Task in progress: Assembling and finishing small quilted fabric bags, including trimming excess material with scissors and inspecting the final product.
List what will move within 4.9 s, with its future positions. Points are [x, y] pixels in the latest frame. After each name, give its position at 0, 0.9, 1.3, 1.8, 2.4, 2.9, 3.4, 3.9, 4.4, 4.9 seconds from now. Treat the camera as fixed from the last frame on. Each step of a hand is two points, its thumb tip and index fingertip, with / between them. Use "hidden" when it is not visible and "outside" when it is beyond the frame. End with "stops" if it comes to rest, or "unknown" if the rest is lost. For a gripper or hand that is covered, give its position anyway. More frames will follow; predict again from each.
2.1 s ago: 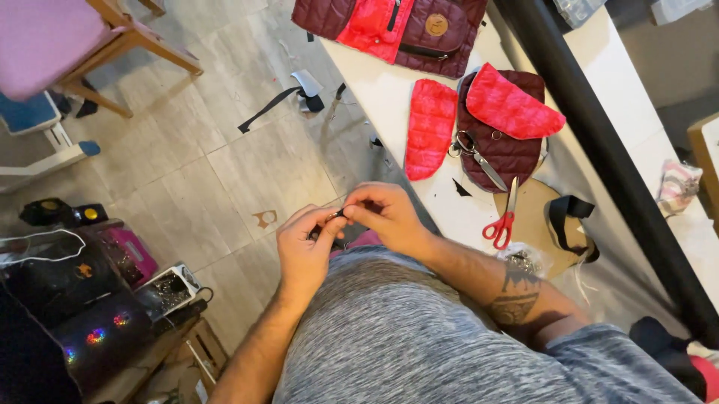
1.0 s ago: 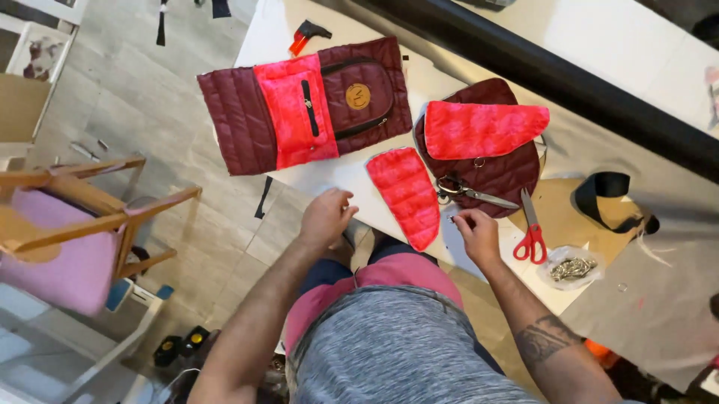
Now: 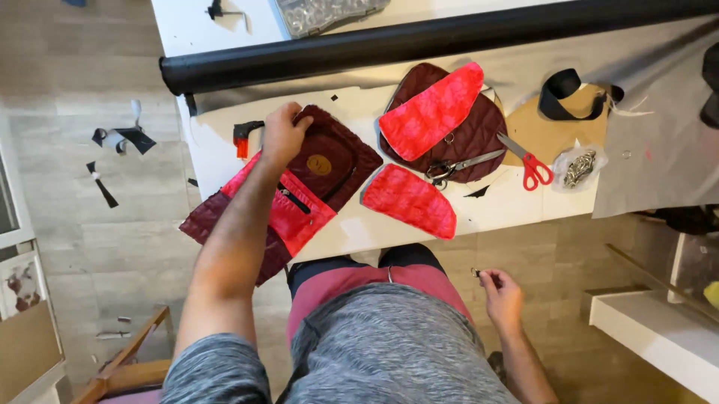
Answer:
maroon and pink quilted bag panel: [286, 191] [262, 336] [213, 396] outside outside outside outside outside outside outside
metal ring with black tab: [475, 273] [266, 320] outside outside outside outside outside outside outside outside
left hand: [309, 119]/[300, 113] outside outside outside outside outside outside outside outside outside
right hand: [484, 273]/[482, 274] [264, 313]/[264, 308] outside outside outside outside outside outside outside outside

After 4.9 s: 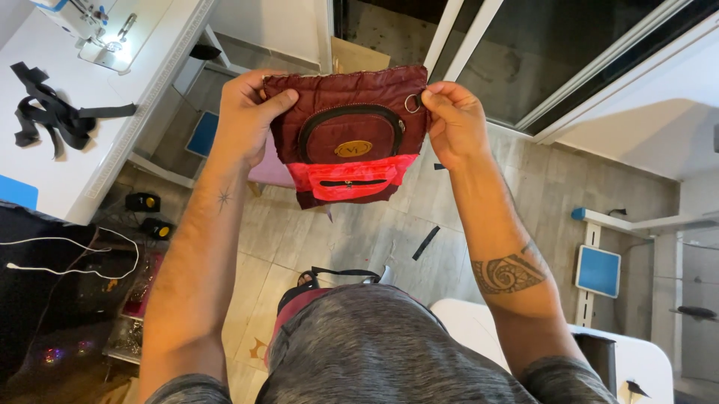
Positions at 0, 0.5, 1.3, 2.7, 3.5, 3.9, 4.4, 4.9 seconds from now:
maroon and pink quilted bag panel: [351, 140] [374, 154] [369, 170] [196, 159] [126, 67] [90, 55] [27, 48] [43, 61]
metal ring with black tab: [413, 102] [399, 133] [382, 144] [231, 110] [139, 54] [105, 38] [40, 28] [13, 3]
bunch of black webbing straps: [54, 114] [54, 114] [54, 114] [54, 114] [54, 114] [34, 103] outside outside
left hand: [298, 96]/[295, 79] [385, 133]/[386, 107] [385, 140]/[388, 123] [149, 168]/[151, 162] [100, 135]/[66, 117] [77, 118]/[69, 101] [31, 124]/[13, 104] [19, 90]/[32, 85]
right hand: [425, 94]/[430, 93] [411, 125]/[416, 121] [384, 144]/[397, 131] [237, 107]/[236, 97] [140, 49]/[139, 40] [109, 30]/[105, 23] [42, 28]/[42, 20] [8, 3]/[11, 1]

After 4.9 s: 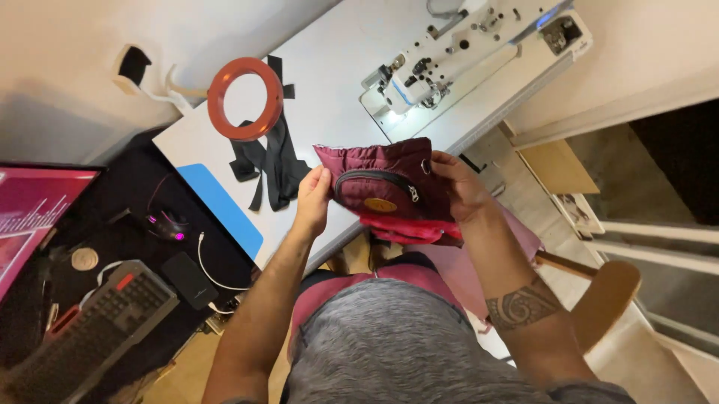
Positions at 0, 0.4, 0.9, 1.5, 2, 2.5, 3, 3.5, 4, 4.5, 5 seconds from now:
maroon and pink quilted bag panel: [388, 196] [359, 182] [338, 176] [368, 161] [337, 170] [342, 171] [339, 170] [355, 191] [348, 231] stops
metal ring with black tab: [427, 166] [405, 122] [366, 105] [415, 99] [371, 106] [363, 115] [371, 107] [385, 136] [379, 155] [379, 157] [389, 156]
left hand: [324, 173]/[333, 165] [302, 152]/[309, 155] [276, 144]/[285, 145] [320, 164]/[315, 142] [307, 178]/[282, 166] [324, 218]/[287, 201] [312, 188]/[319, 183] [305, 197]/[316, 189] [293, 231]/[308, 220] [286, 240]/[305, 225] [275, 236]/[300, 216]
right hand: [423, 166]/[423, 156] [400, 121]/[401, 114] [365, 108]/[364, 102] [412, 100]/[409, 92] [377, 100]/[375, 99] [368, 109]/[366, 108] [368, 106]/[365, 103] [394, 131]/[386, 128] [376, 151]/[368, 150] [362, 157]/[356, 161] [374, 157]/[364, 157]

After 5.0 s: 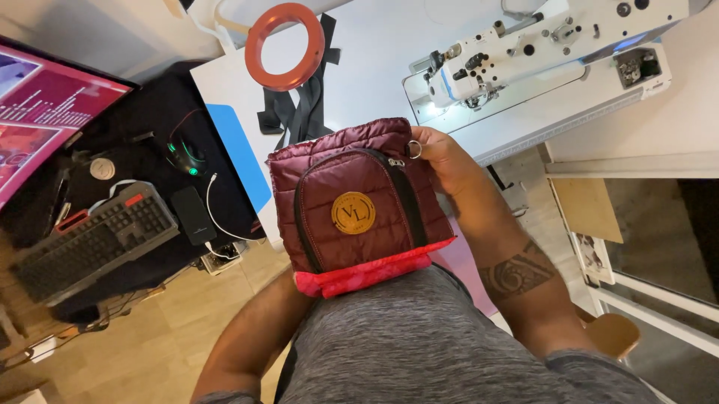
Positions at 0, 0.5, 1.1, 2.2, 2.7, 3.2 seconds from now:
maroon and pink quilted bag panel: [357, 211] [358, 210] [353, 179] [354, 172] [351, 172] [337, 168]
metal ring with black tab: [413, 148] [415, 147] [406, 124] [420, 106] [404, 100] [400, 97]
left hand: [280, 199]/[310, 186] [273, 167]/[315, 150] [302, 145]/[305, 137] [306, 131]/[309, 123] [311, 127]/[317, 122] [309, 109]/[317, 105]
right hand: [399, 145]/[388, 142] [406, 144]/[393, 140] [403, 116]/[399, 115] [425, 105]/[425, 102] [409, 99]/[402, 100] [400, 87]/[396, 88]

